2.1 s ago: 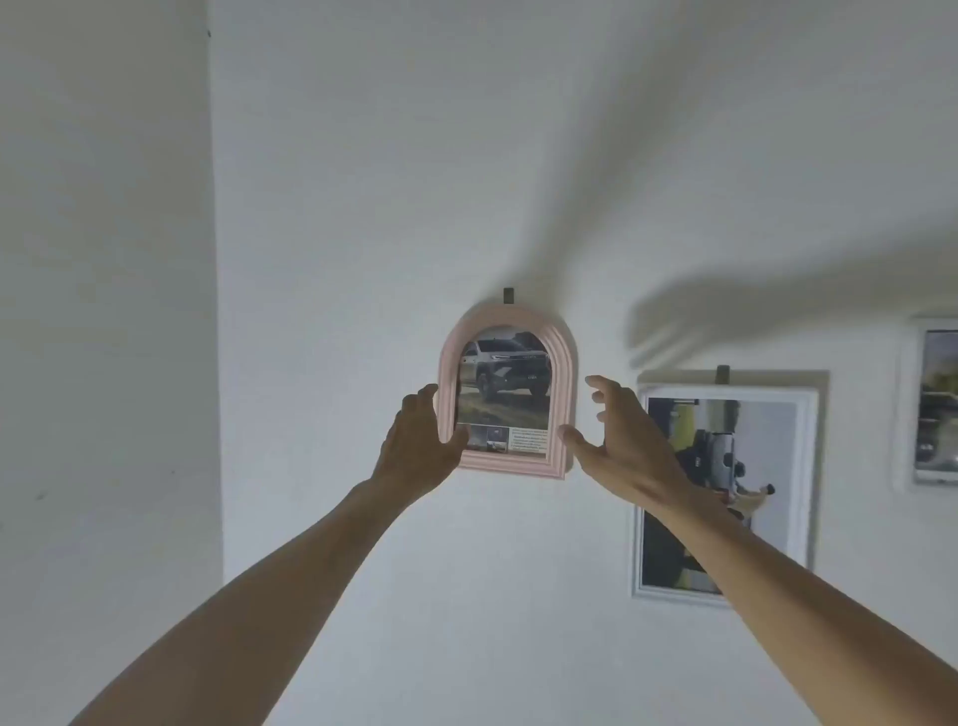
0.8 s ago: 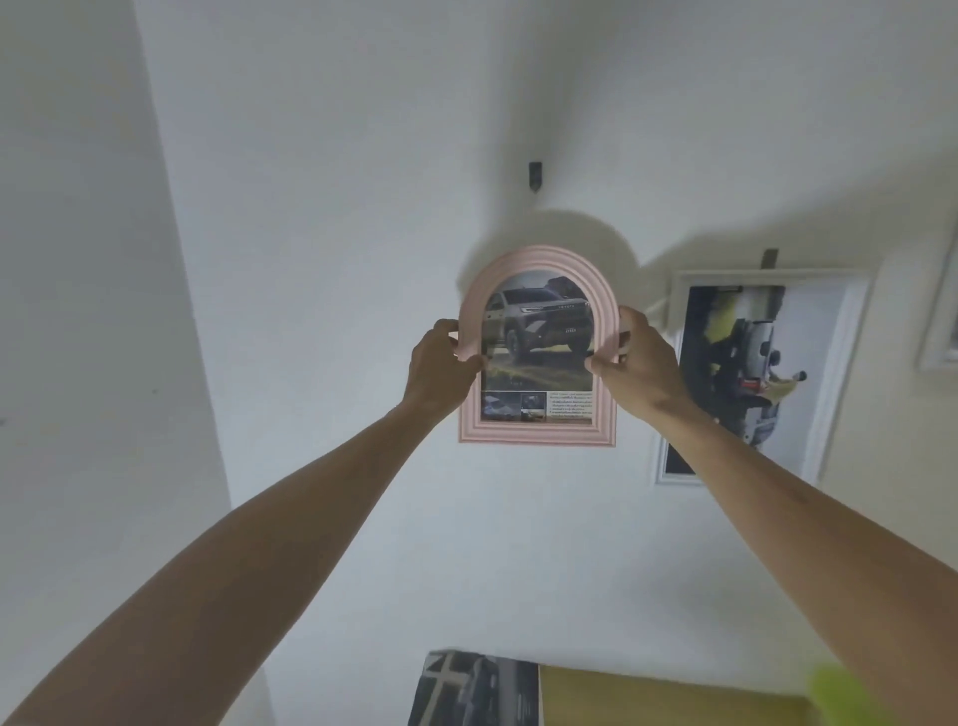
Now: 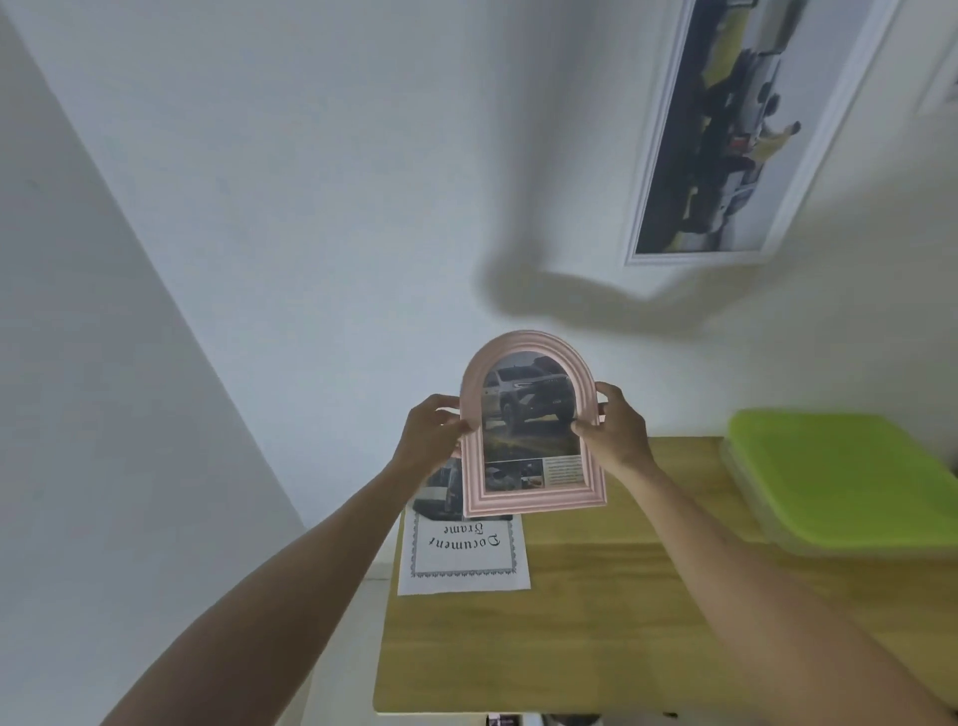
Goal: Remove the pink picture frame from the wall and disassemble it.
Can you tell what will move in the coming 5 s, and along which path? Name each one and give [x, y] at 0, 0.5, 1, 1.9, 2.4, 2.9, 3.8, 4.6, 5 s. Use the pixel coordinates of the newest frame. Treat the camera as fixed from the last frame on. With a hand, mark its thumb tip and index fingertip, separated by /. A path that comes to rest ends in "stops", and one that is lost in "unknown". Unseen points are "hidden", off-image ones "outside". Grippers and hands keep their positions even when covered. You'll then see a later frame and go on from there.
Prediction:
pink arched picture frame: [531, 425] [542, 444] [565, 419] [546, 468] [572, 479] [575, 512] [524, 498] [569, 505] [572, 513]
arched brown backing board: hidden hidden [593, 395] [569, 457] [598, 469] [604, 503] [602, 482] [652, 496] [698, 493]
arched SUV picture with dashboard photos on its back: [531, 424] [542, 441] hidden hidden hidden hidden [513, 480] [559, 505] [566, 514]
left hand: [479, 423]/[466, 407] [513, 446]/[497, 433] [579, 438]/[565, 430] [495, 442]/[494, 428] [517, 467]/[511, 455] [522, 489]/[515, 473] [520, 474]/[510, 463] [551, 515]/[530, 471] [528, 521]/[510, 480]
right hand: [573, 423]/[594, 387] [567, 431]/[587, 402] [569, 395]/[570, 387] [596, 414]/[571, 398] [572, 416]/[557, 389] [582, 431]/[576, 424] [623, 478]/[621, 469] [675, 525]/[669, 493] [733, 515]/[726, 486]

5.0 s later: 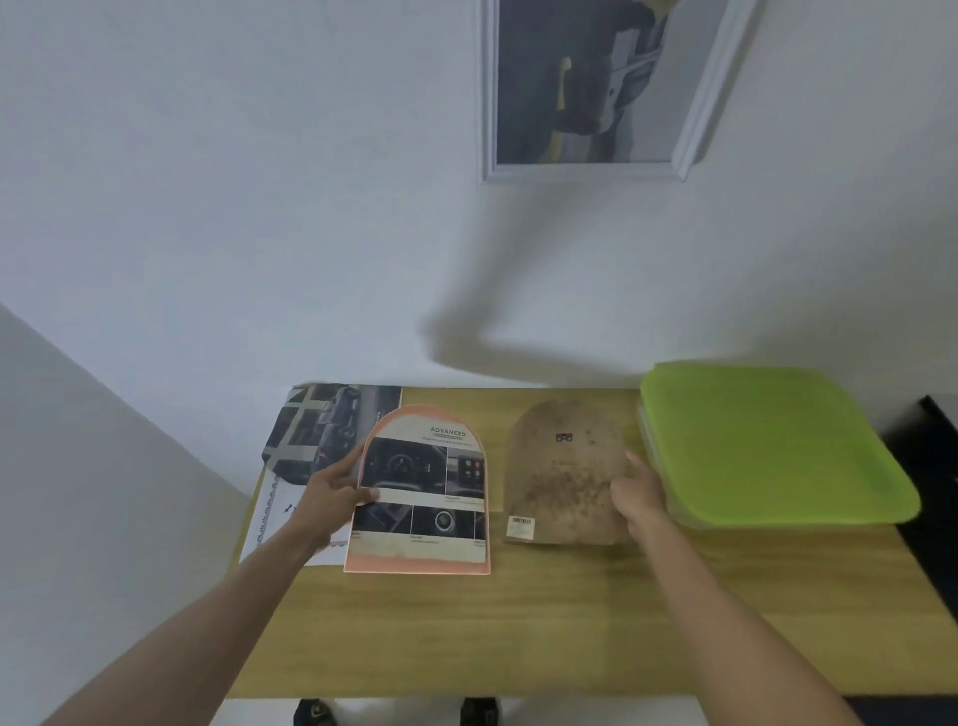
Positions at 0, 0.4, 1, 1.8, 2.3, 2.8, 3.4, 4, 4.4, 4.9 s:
pink arched picture frame: [422, 491] [432, 492] [442, 495] [454, 496] stops
arched brown backing board: [566, 473] [573, 471] [593, 463] stops
arched SUV picture with dashboard photos on its back: [424, 488] [432, 488] [441, 491] [454, 488] [453, 479] [475, 482] [552, 528] [689, 632] [773, 627] [762, 624]
left hand: [377, 496]/[368, 446] [386, 495]/[374, 448] [394, 497]/[399, 462] [434, 511]/[401, 478] [432, 508]/[417, 471] [422, 493]/[421, 465] [490, 529]/[492, 496] [623, 635]/[613, 591] [702, 632]/[690, 590] [741, 657]/[714, 595]
right hand: [623, 486]/[626, 451] [562, 491]/[575, 464] [508, 494]/[515, 478] [490, 506]/[512, 476] [483, 485]/[501, 473] [521, 486]/[526, 460] [597, 539]/[613, 511] [737, 641]/[745, 606] [812, 632]/[814, 600] [791, 631]/[783, 590]

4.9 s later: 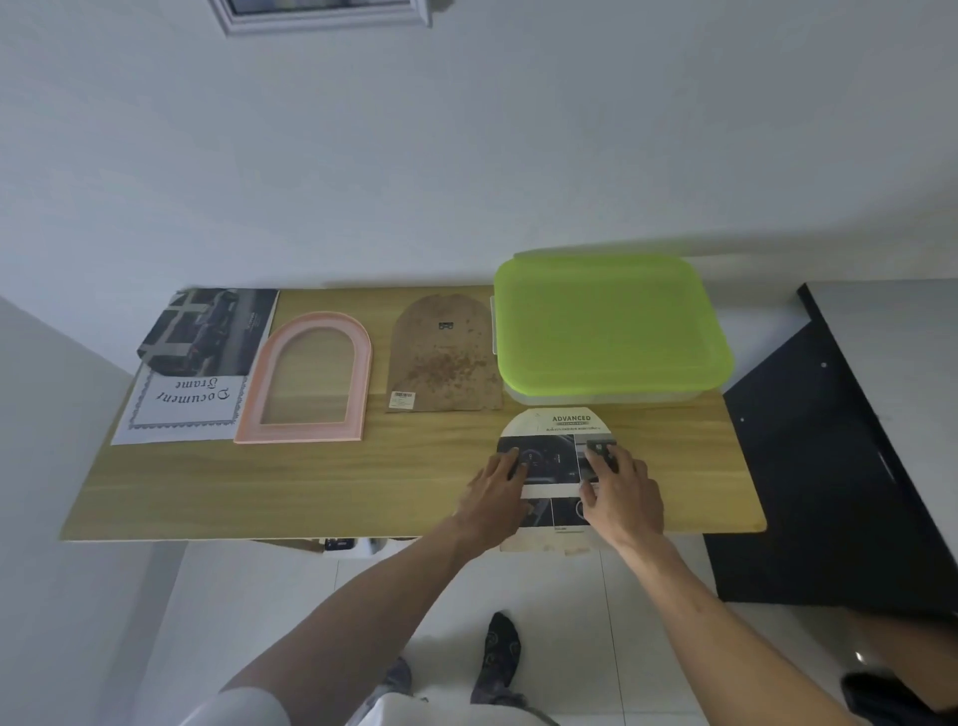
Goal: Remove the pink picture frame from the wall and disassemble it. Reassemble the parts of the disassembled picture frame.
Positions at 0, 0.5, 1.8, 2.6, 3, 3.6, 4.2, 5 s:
arched SUV picture with dashboard photos on its back: [555, 476] [548, 474] [451, 428] stops
arched dark pickup truck picture: [208, 332] [208, 332] [210, 330] [194, 314] [164, 287] [279, 323] [318, 377] [321, 378]
left hand: [530, 502]/[522, 455] [501, 477]/[493, 441] [172, 374]/[166, 337] [146, 339]/[153, 335] [88, 261]/[74, 265] [190, 330]/[194, 315] [234, 389]/[246, 382] [251, 395]/[253, 390]
right hand: [586, 483]/[592, 452] [565, 469]/[574, 445] [196, 369]/[207, 335] [180, 341]/[171, 326] [162, 267]/[146, 254] [294, 312]/[313, 294] [345, 396]/[347, 368] [337, 388]/[350, 367]

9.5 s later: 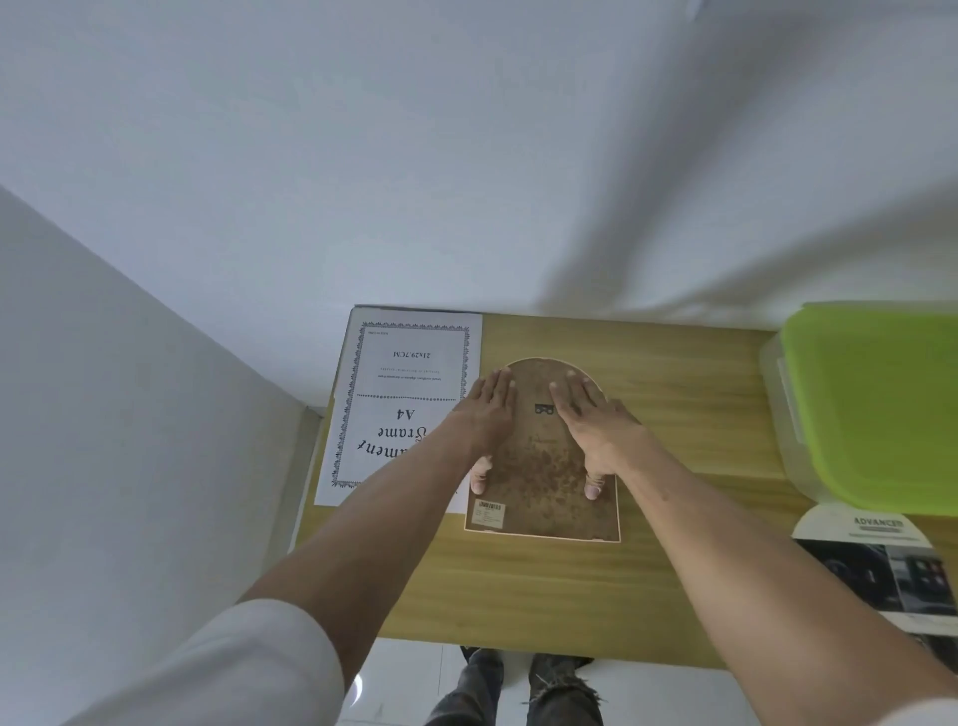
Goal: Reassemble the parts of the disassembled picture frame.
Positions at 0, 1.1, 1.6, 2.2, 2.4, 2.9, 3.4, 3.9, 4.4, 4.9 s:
pink arched picture frame: [542, 452] [552, 449] [581, 382] [758, 363] [770, 362] outside hidden hidden hidden hidden
arched brown backing board: [542, 452] [552, 453] [584, 393] hidden hidden hidden hidden hidden hidden hidden
arched dark pickup truck picture: hidden hidden hidden [782, 300] [776, 352] outside hidden hidden hidden hidden
left hand: [488, 450]/[508, 371] [496, 439]/[470, 389] [517, 392]/[516, 363] [923, 500]/[918, 422] [849, 383]/[783, 232] unknown
right hand: [591, 495]/[559, 378] [617, 462]/[614, 442] [658, 389]/[674, 360] [933, 288]/[940, 209] outside unknown

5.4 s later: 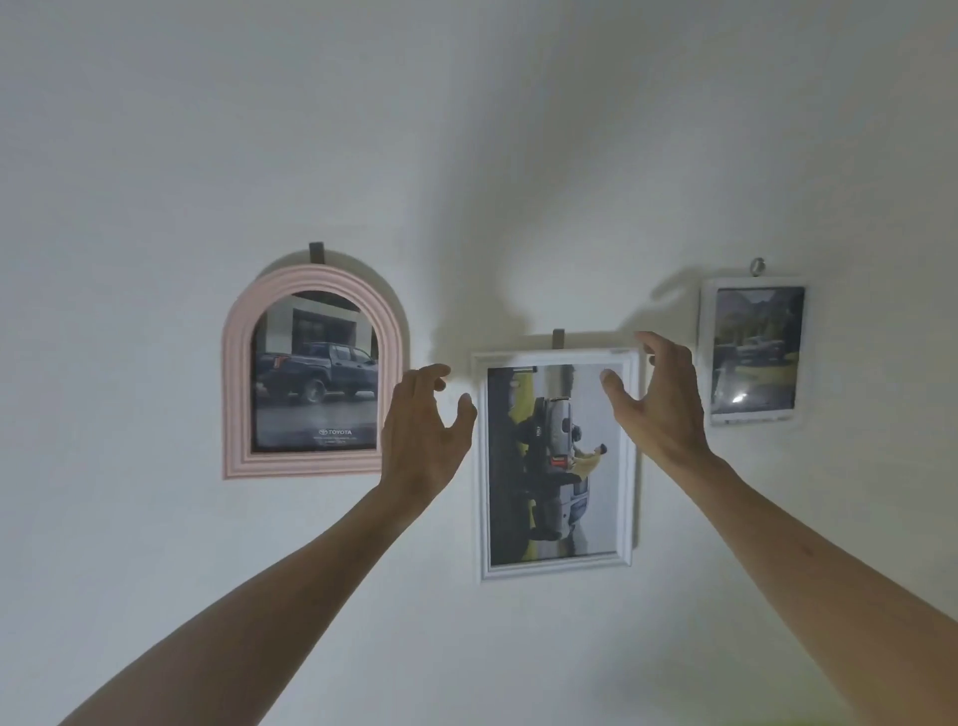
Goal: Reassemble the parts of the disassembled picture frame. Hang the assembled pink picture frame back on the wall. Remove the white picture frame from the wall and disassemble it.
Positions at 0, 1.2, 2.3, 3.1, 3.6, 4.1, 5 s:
white rectangular picture frame: [554, 463] [538, 577] outside outside outside outside outside
left hand: [469, 398]/[448, 369] [465, 587]/[455, 568] outside outside outside outside outside
right hand: [607, 374]/[638, 337] [611, 541]/[614, 503] outside outside outside outside outside

